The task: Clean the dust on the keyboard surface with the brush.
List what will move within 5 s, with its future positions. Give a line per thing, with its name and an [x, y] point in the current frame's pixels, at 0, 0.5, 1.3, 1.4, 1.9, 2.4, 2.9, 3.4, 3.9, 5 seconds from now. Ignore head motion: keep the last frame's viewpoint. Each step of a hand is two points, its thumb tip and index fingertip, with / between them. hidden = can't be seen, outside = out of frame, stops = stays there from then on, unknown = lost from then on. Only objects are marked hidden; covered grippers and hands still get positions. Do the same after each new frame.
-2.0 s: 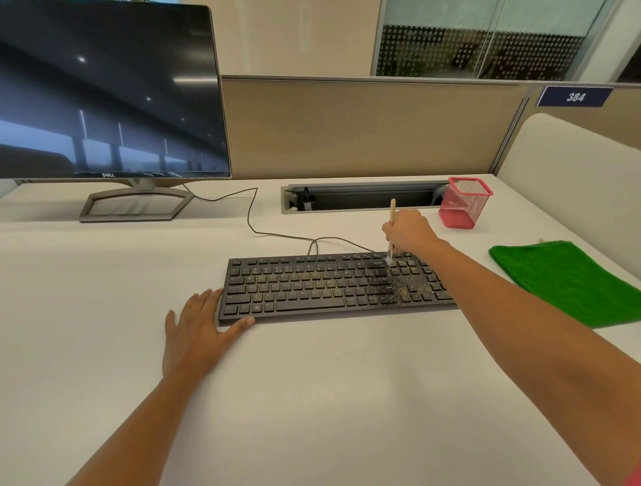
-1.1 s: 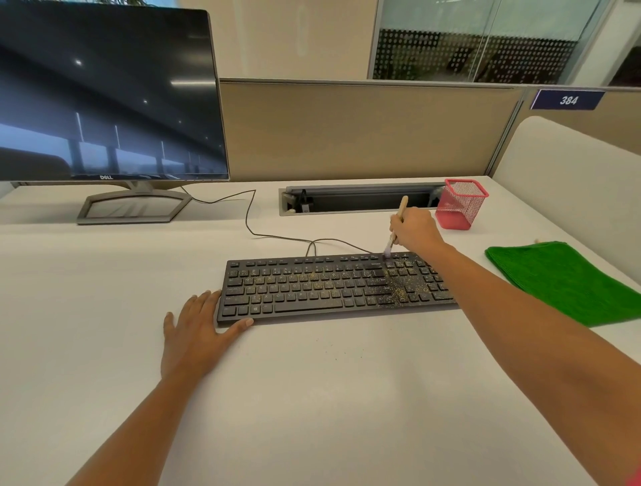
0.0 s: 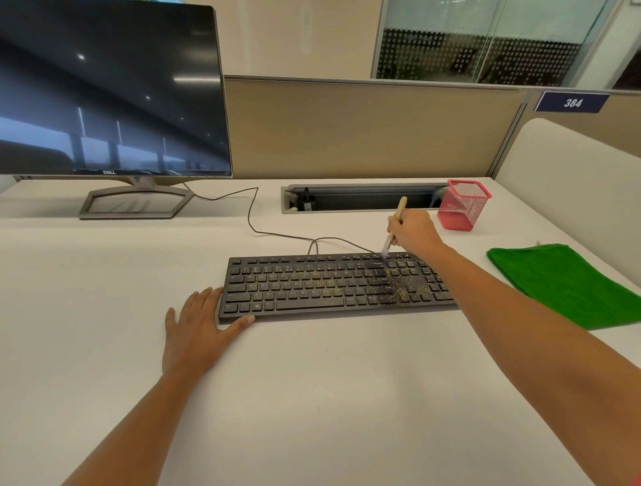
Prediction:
small wooden-handled brush: [394, 227] [382, 230] [258, 239] [249, 239] [235, 238] [242, 236] [228, 246] [230, 232] [238, 230] [239, 243]
right hand: [390, 214]/[391, 227] [379, 218]/[378, 230] [252, 231]/[253, 236] [242, 232]/[244, 240] [229, 228]/[237, 235] [230, 232]/[240, 240] [219, 244]/[228, 252] [219, 225]/[230, 229] [225, 225]/[238, 230] [229, 244]/[240, 245]

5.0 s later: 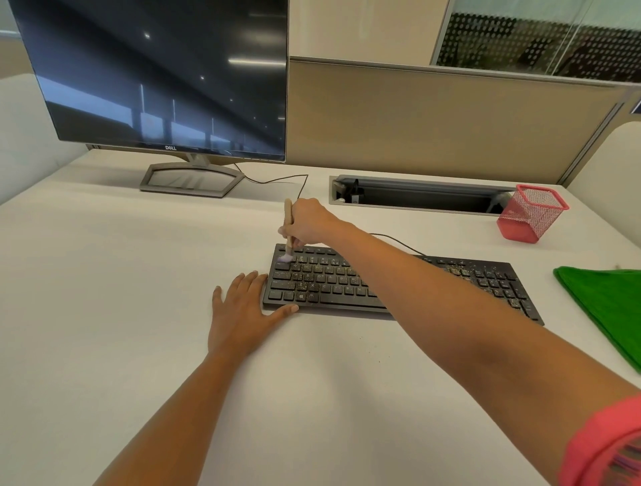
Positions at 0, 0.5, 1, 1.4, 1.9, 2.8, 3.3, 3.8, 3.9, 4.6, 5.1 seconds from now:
small wooden-handled brush: [288, 230] [295, 226] [294, 232] [300, 226] [299, 231] [304, 236] [307, 233] [301, 235] [302, 229] [301, 221] [293, 225]
right hand: [279, 231]/[289, 233] [287, 226]/[296, 228] [286, 230]/[292, 238] [294, 222]/[300, 226] [293, 226]/[298, 232] [297, 231]/[301, 235] [303, 226]/[305, 230] [292, 235]/[300, 240] [293, 226]/[299, 233] [292, 216]/[301, 224] [285, 217]/[293, 224]

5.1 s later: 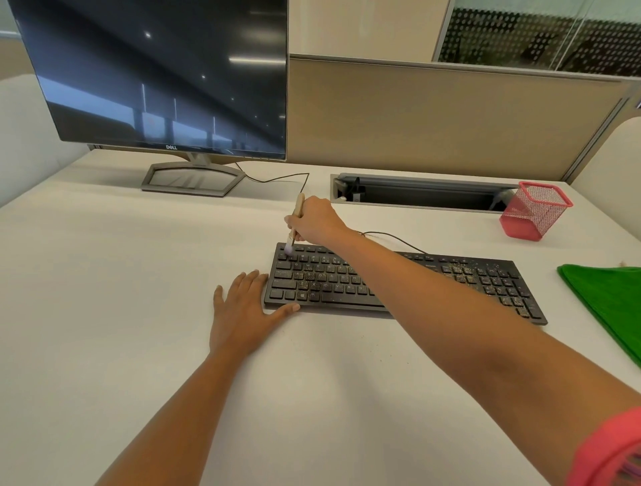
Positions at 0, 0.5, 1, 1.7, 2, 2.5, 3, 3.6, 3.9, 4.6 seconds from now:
small wooden-handled brush: [294, 223] [288, 228] [285, 235] [312, 231] [311, 217] [305, 222] [307, 230] [315, 231] [315, 223] [307, 225]
right hand: [286, 216]/[294, 223] [278, 225]/[287, 231] [278, 235]/[285, 239] [307, 230]/[311, 235] [304, 211]/[312, 221] [297, 214]/[303, 224] [301, 227]/[307, 232] [310, 227]/[312, 239] [308, 214]/[314, 223] [300, 217]/[303, 229]

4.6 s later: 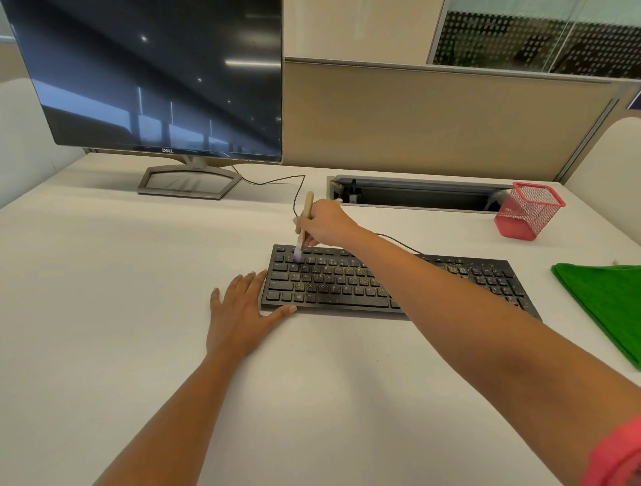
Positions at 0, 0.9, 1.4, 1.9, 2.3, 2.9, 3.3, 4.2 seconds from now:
small wooden-handled brush: [303, 226] [313, 234] [313, 235] [310, 235] [318, 227] [321, 234] [316, 233] [324, 223]
right hand: [296, 218]/[299, 230] [306, 231]/[309, 243] [308, 228]/[310, 241] [307, 232]/[309, 242] [311, 223]/[316, 234] [317, 231]/[318, 241] [311, 228]/[316, 237] [317, 215]/[321, 226]

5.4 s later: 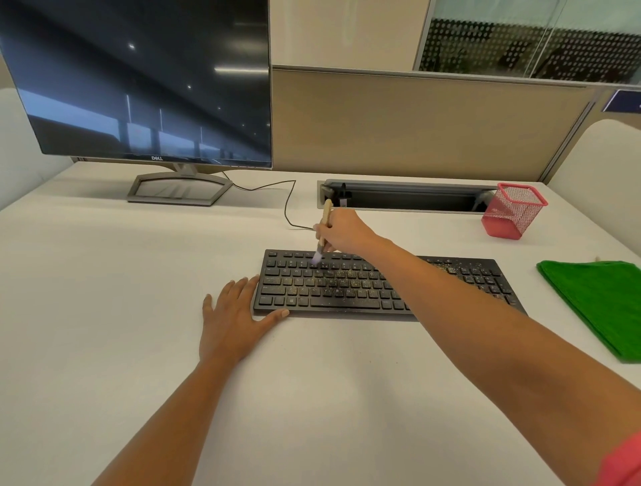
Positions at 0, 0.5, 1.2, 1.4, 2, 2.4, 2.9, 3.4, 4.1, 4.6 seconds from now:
small wooden-handled brush: [322, 231] [322, 229] [314, 239] [315, 232] [305, 241] [316, 238] [327, 240] [335, 230] [337, 238] [309, 244]
right hand: [316, 226]/[320, 236] [317, 219]/[323, 230] [310, 236]/[314, 248] [312, 225]/[312, 236] [303, 234]/[303, 245] [311, 236]/[314, 245] [322, 234]/[322, 246] [329, 224]/[331, 234] [332, 238]/[334, 251] [301, 245]/[302, 249]

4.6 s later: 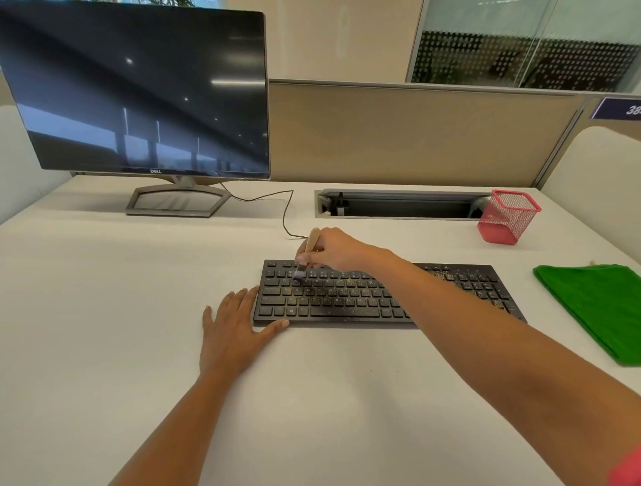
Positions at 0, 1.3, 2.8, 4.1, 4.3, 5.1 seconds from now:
small wooden-handled brush: [307, 253] [333, 253] [331, 240] [327, 244] [320, 245] [335, 249]
right hand: [300, 256]/[301, 259] [333, 251]/[333, 253] [327, 237]/[330, 244] [323, 236]/[327, 244] [311, 243]/[318, 252] [330, 245]/[333, 252]

